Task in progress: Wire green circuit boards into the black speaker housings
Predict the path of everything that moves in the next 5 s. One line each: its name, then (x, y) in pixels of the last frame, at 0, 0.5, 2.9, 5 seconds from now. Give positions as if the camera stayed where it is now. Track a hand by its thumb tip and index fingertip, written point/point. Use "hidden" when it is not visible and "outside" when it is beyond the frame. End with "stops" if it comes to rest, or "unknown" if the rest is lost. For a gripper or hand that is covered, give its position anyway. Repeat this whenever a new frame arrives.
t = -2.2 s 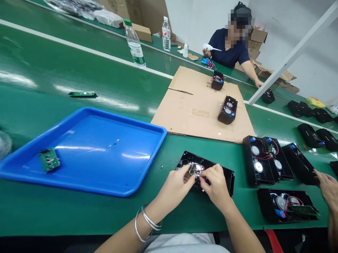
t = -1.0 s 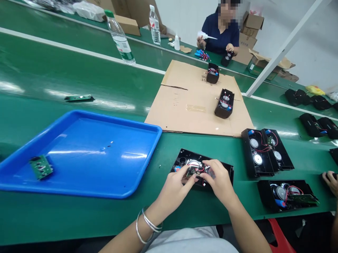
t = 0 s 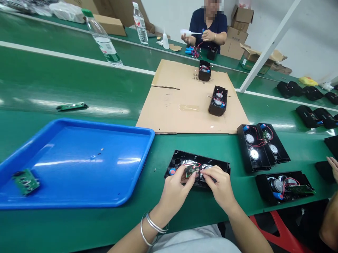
black speaker housing: (199, 170) (199, 170) (295, 141) (293, 143)
black speaker housing: (218, 100) (218, 100) (218, 100) (202, 169)
green circuit board: (72, 106) (72, 106) hidden (104, 103)
left hand: (196, 174)/(196, 170) (197, 174)/(194, 173) (191, 131)/(192, 131) (109, 109)/(104, 110)
right hand: (205, 173)/(198, 174) (204, 177)/(206, 180) (299, 146)/(313, 140) (176, 169)/(175, 162)

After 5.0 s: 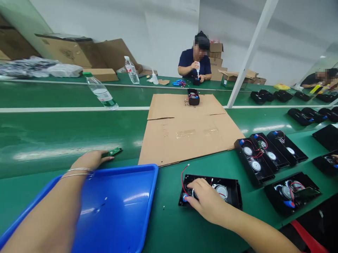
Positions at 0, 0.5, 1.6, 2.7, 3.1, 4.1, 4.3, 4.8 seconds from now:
green circuit board: (112, 153) (156, 197) (181, 202) (180, 212) (186, 223) (195, 194) stops
left hand: (113, 155)/(109, 157) (161, 198)/(158, 187) (181, 209)/(182, 194) (176, 223)/(180, 207) (189, 225)/(187, 210) (200, 196)/(201, 186) (200, 197)/(202, 185) (198, 195)/(204, 187)
right hand: (187, 199)/(184, 192) (181, 193)/(175, 184) (191, 202)/(186, 207) (187, 212)/(181, 218) (214, 196)/(212, 194) (205, 193)/(202, 197) (205, 194)/(201, 197) (205, 191)/(200, 193)

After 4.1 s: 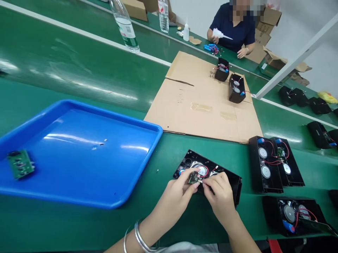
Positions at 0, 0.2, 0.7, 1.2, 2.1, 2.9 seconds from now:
green circuit board: (194, 178) (195, 179) (196, 179) (195, 181) (201, 180) (199, 184)
left hand: (200, 183)/(203, 172) (199, 184)/(205, 172) (198, 181)/(207, 175) (197, 184)/(204, 175) (205, 183)/(205, 173) (204, 188)/(208, 181)
right hand: (205, 182)/(200, 185) (205, 183)/(199, 184) (206, 179)/(200, 179) (210, 179)/(210, 172) (213, 184)/(206, 186) (203, 187)/(208, 184)

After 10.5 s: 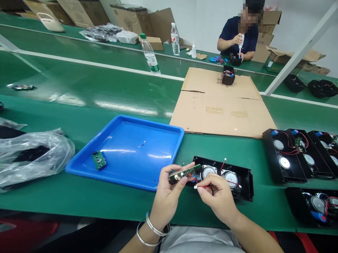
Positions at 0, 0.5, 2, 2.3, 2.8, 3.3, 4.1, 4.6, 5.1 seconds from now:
green circuit board: (185, 174) (189, 177) (192, 203) (205, 191) (207, 178) (208, 177) (210, 184) (210, 182) (212, 176)
left hand: (187, 174)/(180, 170) (187, 181)/(193, 170) (195, 215)/(197, 199) (208, 198)/(207, 187) (209, 183)/(211, 173) (210, 183)/(213, 173) (208, 184)/(216, 180) (209, 184)/(212, 178) (211, 181)/(210, 172)
right hand: (199, 186)/(196, 192) (200, 179)/(194, 185) (226, 183)/(227, 177) (235, 181)/(231, 183) (218, 181)/(213, 184) (217, 181)/(213, 183) (218, 181)/(213, 176) (214, 179)/(213, 169) (222, 183)/(217, 187)

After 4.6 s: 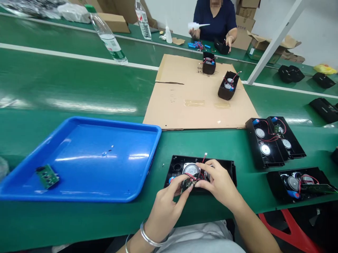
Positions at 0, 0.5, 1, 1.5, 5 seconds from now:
black speaker housing: (228, 85) (228, 85) (228, 85) (228, 85) (217, 207)
left hand: (188, 185)/(192, 177) (191, 181)/(190, 171) (194, 182)/(196, 175) (193, 183)/(197, 178) (187, 167)/(193, 160)
right hand: (195, 178)/(194, 167) (203, 181)/(198, 186) (202, 181)/(198, 187) (200, 181)/(202, 182) (197, 185)/(198, 160)

